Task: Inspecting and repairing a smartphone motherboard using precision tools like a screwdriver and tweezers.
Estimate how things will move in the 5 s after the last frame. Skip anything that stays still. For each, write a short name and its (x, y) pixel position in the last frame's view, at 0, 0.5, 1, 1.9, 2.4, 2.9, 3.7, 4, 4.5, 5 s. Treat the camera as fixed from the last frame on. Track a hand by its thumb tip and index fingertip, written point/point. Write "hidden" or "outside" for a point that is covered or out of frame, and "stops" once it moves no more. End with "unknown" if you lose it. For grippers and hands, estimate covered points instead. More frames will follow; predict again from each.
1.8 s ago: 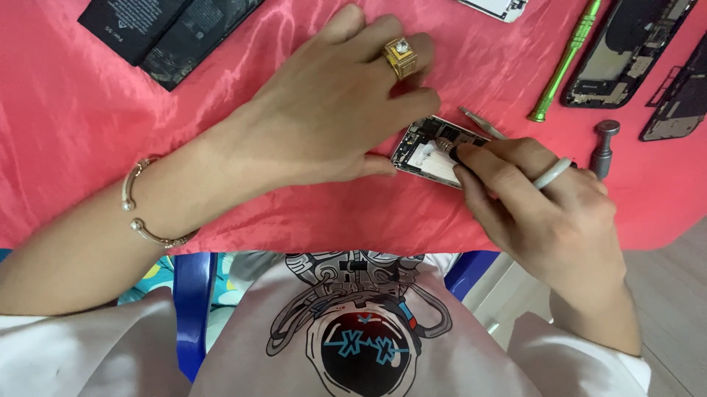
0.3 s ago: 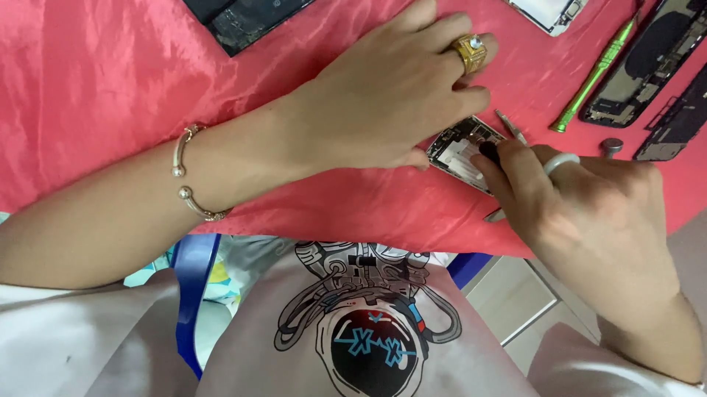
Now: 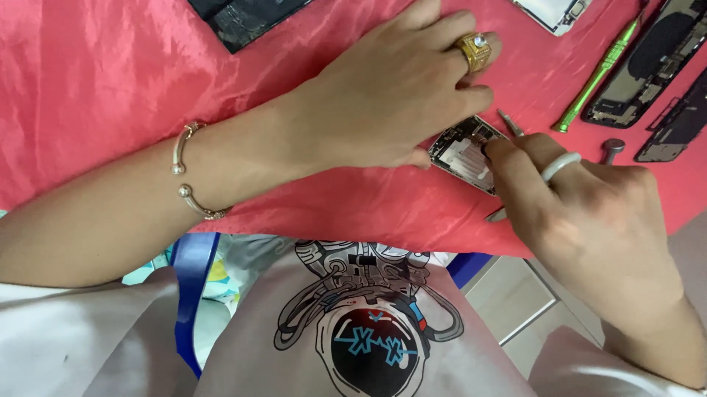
opened white smartphone chassis: (468, 154) (465, 156) (465, 157) (465, 156) (464, 158) (468, 160) (485, 162) (483, 161) (485, 159) (491, 155)
black precision screwdriver: (487, 149) (484, 152) (495, 156) (490, 151) (488, 147) (490, 147) (521, 160) (521, 161) (532, 170) (554, 173)
left hand: (427, 157)/(458, 100) (423, 162)/(448, 101) (424, 163)/(445, 105) (420, 166)/(451, 102) (418, 164)/(454, 101) (423, 165)/(459, 105) (437, 166)/(460, 105) (433, 166)/(466, 105) (437, 166)/(469, 104) (439, 163)/(472, 104)
right hand: (528, 154)/(513, 149) (505, 154)/(507, 147) (470, 160)/(537, 174) (473, 158)/(534, 171) (484, 154)/(523, 165) (497, 163)/(503, 140) (501, 179)/(515, 143) (495, 181)/(518, 133) (519, 170)/(518, 149) (529, 169)/(536, 150)

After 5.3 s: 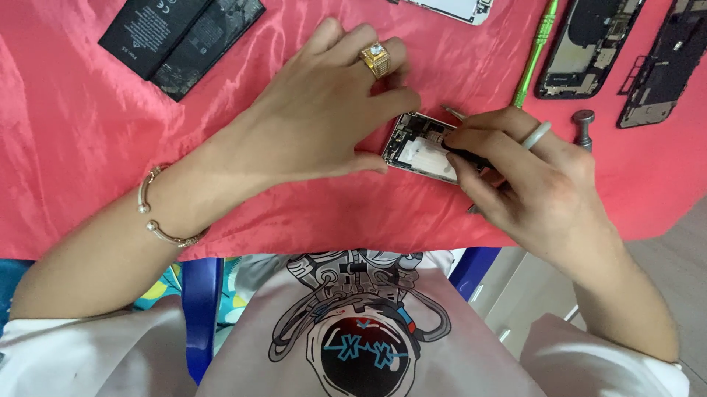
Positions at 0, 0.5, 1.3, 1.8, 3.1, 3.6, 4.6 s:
black precision screwdriver: (468, 157) (466, 156) (463, 153) (470, 156) (469, 162) (475, 161) (514, 179)
left hand: (383, 168)/(405, 106) (382, 167)/(400, 109) (385, 166)/(398, 109) (385, 165)/(399, 107) (382, 163)/(399, 109) (382, 164)/(402, 110) (418, 157)/(432, 104)
right hand: (450, 155)/(451, 140) (448, 152)/(449, 137) (445, 156)/(448, 134) (447, 158)/(451, 137) (450, 159)/(449, 145) (456, 155)/(456, 143) (488, 170)/(493, 159)

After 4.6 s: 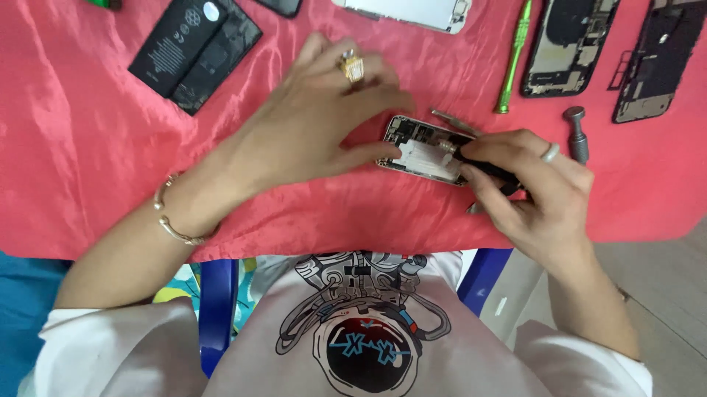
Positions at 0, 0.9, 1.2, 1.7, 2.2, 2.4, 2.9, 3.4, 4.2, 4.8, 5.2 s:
black precision screwdriver: (490, 171) (527, 197) (526, 199) (529, 203) (549, 211) (523, 191) (566, 240) (571, 252) (580, 260) (573, 253) (588, 244)
left hand: (402, 155)/(411, 108) (439, 156)/(447, 143) (439, 155)/(451, 147) (441, 167)/(451, 156) (458, 202)/(463, 189) (484, 226)/(494, 211) (502, 236)/(511, 222) (510, 239)/(517, 231) (516, 264)/(520, 254) (516, 259)/(521, 249) (530, 243)/(534, 236)
right hand: (466, 164)/(470, 154) (498, 193)/(512, 179) (495, 199)/(513, 185) (497, 201)/(516, 183) (533, 198)/(512, 186) (540, 185)/(509, 175) (529, 226)/(532, 213) (537, 244)/(549, 227) (525, 263)/(544, 238) (530, 246)/(532, 228) (545, 250)/(567, 210)

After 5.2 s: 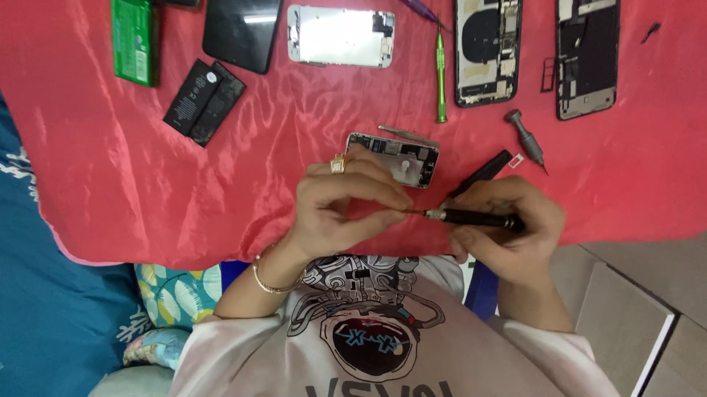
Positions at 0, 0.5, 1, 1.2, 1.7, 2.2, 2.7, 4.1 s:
opened white smartphone chassis: (395, 161) (395, 161) (400, 164) (391, 166) (401, 179) (407, 182) (410, 184) (413, 187)
black precision screwdriver: (467, 217) (505, 207) (486, 185) (479, 183) (455, 175) (449, 174) stops
left hand: (410, 217)/(407, 209) (442, 210)/(442, 179) (409, 185)/(405, 140) (405, 178)/(384, 144) (412, 190)/(384, 153) (405, 188)/(386, 158) stops
right hand: (448, 229)/(460, 194) (483, 207)/(494, 195) (472, 186)/(476, 177) (466, 183)/(470, 171) (446, 173)/(449, 166) (443, 172)/(442, 163) stops

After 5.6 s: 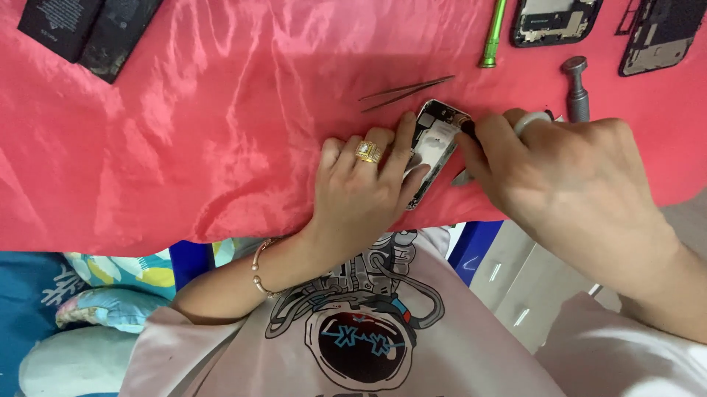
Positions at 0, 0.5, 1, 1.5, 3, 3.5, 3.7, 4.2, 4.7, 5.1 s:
black precision screwdriver: (470, 129) (463, 129) (458, 123) (462, 123) (456, 123) (462, 126) (451, 122) (458, 125) stops
left hand: (430, 162)/(409, 118) (440, 178)/(403, 119) (449, 200)/(401, 120) (438, 195)/(402, 119) (436, 190)/(400, 117) (433, 194)/(399, 118) (433, 191)/(398, 116) stops
right hand: (465, 129)/(521, 163) (459, 125)/(505, 159) (496, 128)/(502, 145) (460, 131)/(519, 159) (454, 137)/(485, 135) (455, 137)/(497, 148) (550, 117)/(495, 126) (466, 135)/(495, 136) (452, 133)/(488, 138) (542, 119)/(504, 139)

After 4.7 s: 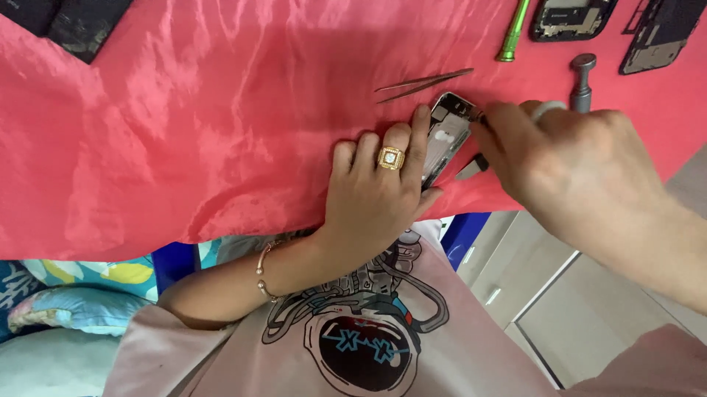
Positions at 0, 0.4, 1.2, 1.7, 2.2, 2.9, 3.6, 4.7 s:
opened white smartphone chassis: (445, 139) (448, 139) (452, 142) (461, 145) (455, 142) (445, 137) (545, 243) hidden
black precision screwdriver: (485, 121) (488, 119) (521, 126) (605, 141) hidden hidden (624, 170) outside
left hand: (448, 184)/(423, 109) (445, 186)/(422, 110) (449, 192)/(429, 111) (466, 180)/(441, 107) (458, 180)/(436, 103) (426, 176)/(420, 112) (546, 332)/(546, 206) unknown
right hand: (478, 127)/(516, 134) (577, 117)/(535, 136) (501, 128)/(550, 142) (594, 136)/(602, 109) (587, 324)/(505, 315) (513, 219)/(488, 211) (594, 256)/(610, 137) outside

